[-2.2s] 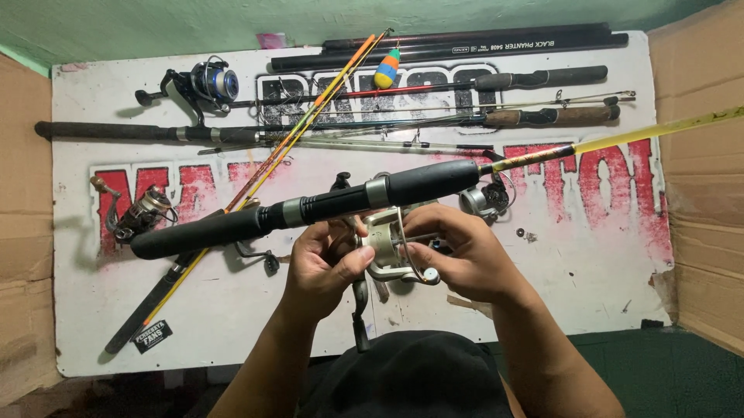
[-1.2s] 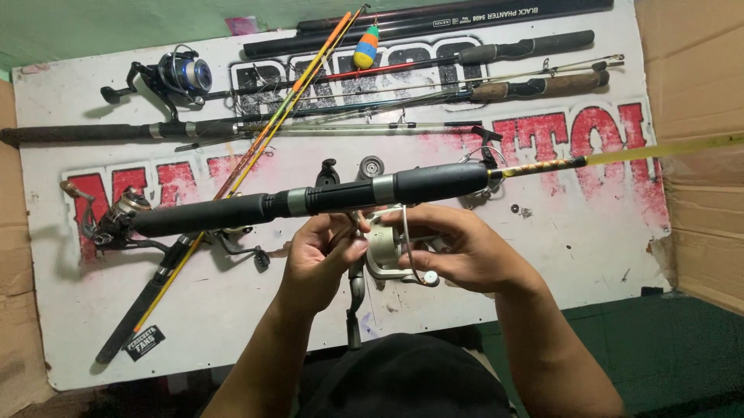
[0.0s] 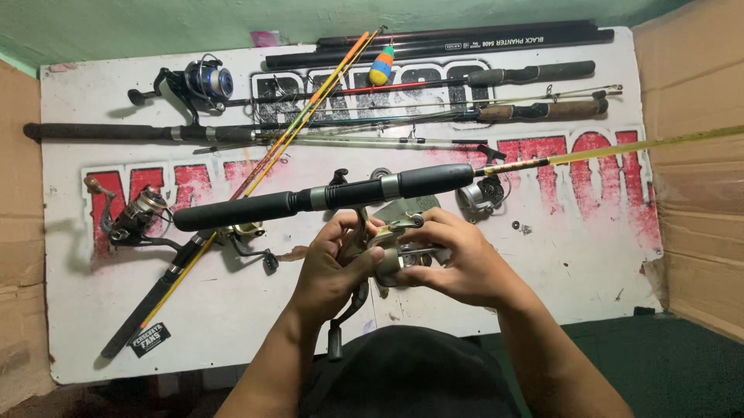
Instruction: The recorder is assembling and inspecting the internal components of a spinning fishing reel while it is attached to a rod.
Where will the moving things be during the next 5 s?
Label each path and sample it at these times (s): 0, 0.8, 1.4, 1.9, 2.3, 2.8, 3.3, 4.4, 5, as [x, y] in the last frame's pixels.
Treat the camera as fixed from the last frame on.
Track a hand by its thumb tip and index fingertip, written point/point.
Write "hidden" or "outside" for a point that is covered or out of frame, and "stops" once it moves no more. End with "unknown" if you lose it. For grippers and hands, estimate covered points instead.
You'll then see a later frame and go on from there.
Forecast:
black-handled yellow fishing rod with silver spinning reel: [382, 246] [379, 248] [387, 243] [391, 249] [388, 253] [386, 256] [388, 257] [356, 258] [354, 247]
left hand: [388, 253]/[380, 233] [350, 224]/[366, 231] [355, 228]/[366, 233] [348, 228]/[362, 232] [353, 228]/[372, 231] [362, 229]/[379, 234] [363, 229]/[379, 234] [332, 236]/[351, 240] [336, 227]/[354, 228]
right hand: [398, 277]/[400, 243] [413, 267]/[398, 227] [434, 254]/[415, 224] [410, 282]/[405, 235] [405, 272]/[409, 214] [405, 270]/[400, 231] [411, 273]/[402, 236] [378, 270]/[373, 235] [372, 267]/[369, 226]

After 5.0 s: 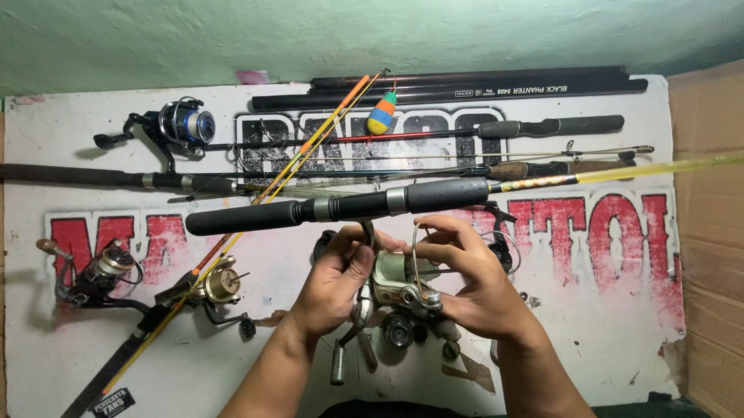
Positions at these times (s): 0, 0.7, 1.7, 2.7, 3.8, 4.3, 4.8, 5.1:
black-handled yellow fishing rod with silver spinning reel: [388, 271] [388, 272] [410, 282] [414, 280] [390, 282] [392, 271] [395, 267] [401, 262]
left hand: [373, 247]/[389, 249] [398, 284]/[391, 243] [412, 291]/[400, 259] [390, 257]/[408, 264] [371, 248]/[389, 262] [367, 240]/[388, 254] [368, 235]/[390, 246] [380, 238]/[395, 254]
right hand: [406, 294]/[403, 249] [407, 286]/[406, 252] [436, 308]/[436, 255] [425, 298]/[426, 262] [427, 280]/[406, 270] [448, 270]/[416, 258] [432, 275]/[413, 257] [432, 269]/[417, 243]

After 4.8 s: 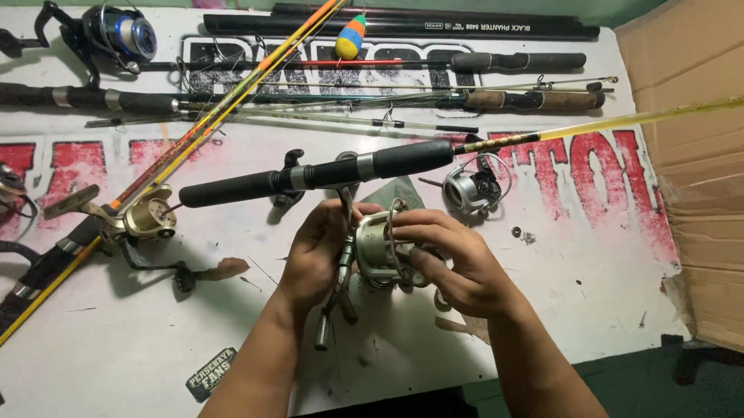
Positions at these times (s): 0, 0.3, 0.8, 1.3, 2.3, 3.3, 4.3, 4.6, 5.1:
black-handled yellow fishing rod with silver spinning reel: [371, 244] [377, 238] [363, 237] [365, 246] [373, 237] [373, 236] [379, 242] [399, 233] [412, 238]
left hand: [338, 210]/[364, 221] [352, 212]/[369, 229] [328, 204]/[354, 216] [330, 211]/[355, 221] [361, 227]/[369, 215] [359, 226]/[375, 211] [358, 232]/[371, 207] [390, 269]/[391, 202] [434, 267]/[421, 189]
right hand: [412, 251]/[390, 233] [411, 245]/[394, 217] [409, 251]/[405, 218] [418, 241]/[413, 237] [379, 252]/[382, 220] [391, 254]/[381, 211] [402, 268]/[390, 221] [427, 260]/[416, 216] [432, 267]/[429, 219]

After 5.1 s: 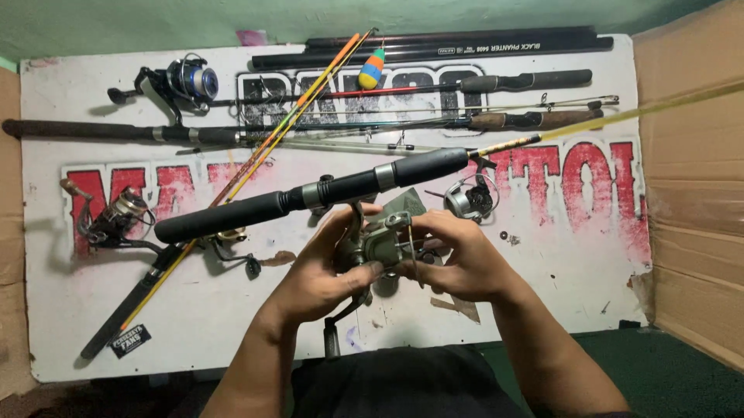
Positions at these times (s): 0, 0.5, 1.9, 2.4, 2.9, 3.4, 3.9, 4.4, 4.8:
black-handled yellow fishing rod with silver spinning reel: [375, 247] [375, 247] [366, 255] [355, 243] [362, 236] [362, 241] [366, 248] stops
left hand: [390, 272]/[385, 207] [381, 269]/[372, 207] [366, 270]/[358, 213] [350, 266]/[359, 210] [356, 258]/[366, 201] [370, 258]/[363, 197] [367, 264]/[362, 203] [359, 268]/[363, 206] [360, 270]/[370, 210]
right hand: [393, 271]/[392, 232] [398, 270]/[393, 232] [385, 271]/[387, 225] [377, 271]/[377, 222] [379, 262]/[390, 218] [398, 255]/[404, 215] [407, 263]/[409, 224] [404, 263]/[399, 228] [407, 266]/[398, 233]

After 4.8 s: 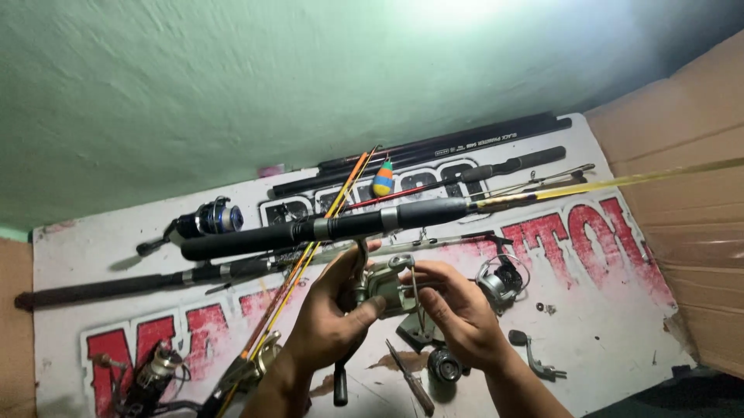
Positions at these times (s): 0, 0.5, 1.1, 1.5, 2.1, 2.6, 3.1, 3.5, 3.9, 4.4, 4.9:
black-handled yellow fishing rod with silver spinning reel: [382, 289] [380, 292] [383, 287] [392, 291] [395, 295] [374, 291] [382, 292] [384, 296] [382, 302] [375, 301] [390, 322]
left hand: [377, 308]/[380, 246] [389, 305]/[382, 245] [388, 301]/[383, 243] [405, 305]/[394, 245] [394, 296]/[383, 247] [356, 266]/[378, 257] [364, 273]/[383, 261] [369, 275]/[390, 261] [362, 274]/[384, 270] [347, 271]/[370, 264] [399, 325]/[382, 273]
right hand: [423, 297]/[409, 268] [421, 291]/[400, 266] [421, 293]/[404, 270] [441, 296]/[425, 261] [419, 317]/[415, 264] [388, 308]/[394, 262] [400, 308]/[401, 277] [406, 306]/[397, 284] [430, 284]/[411, 284] [402, 336]/[401, 290] [404, 355]/[405, 311]

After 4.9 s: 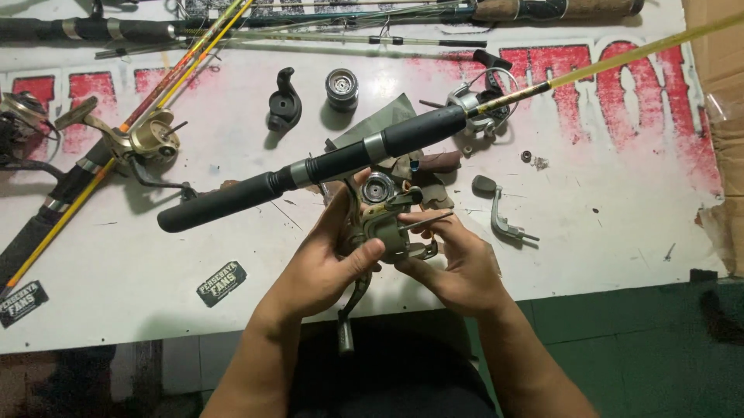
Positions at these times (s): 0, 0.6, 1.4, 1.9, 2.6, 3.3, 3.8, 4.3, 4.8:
black-handled yellow fishing rod with silver spinning reel: [380, 233] [407, 228] [404, 236] [404, 236] [399, 227] [407, 215] [388, 226] [385, 237] [391, 232]
left hand: [392, 248]/[374, 169] [406, 294]/[377, 176] [395, 288]/[370, 181] [397, 267]/[378, 204] [392, 213]/[376, 191] [384, 220]/[384, 211] [358, 213]/[369, 203] [356, 212]/[364, 206] [377, 219]/[377, 205]
right hand: [393, 266]/[399, 218] [424, 261]/[424, 224] [422, 272]/[429, 229] [408, 271]/[423, 222] [436, 249]/[454, 213] [441, 236]/[440, 223] [412, 264]/[430, 219] [392, 260]/[410, 209] [393, 259]/[404, 217]

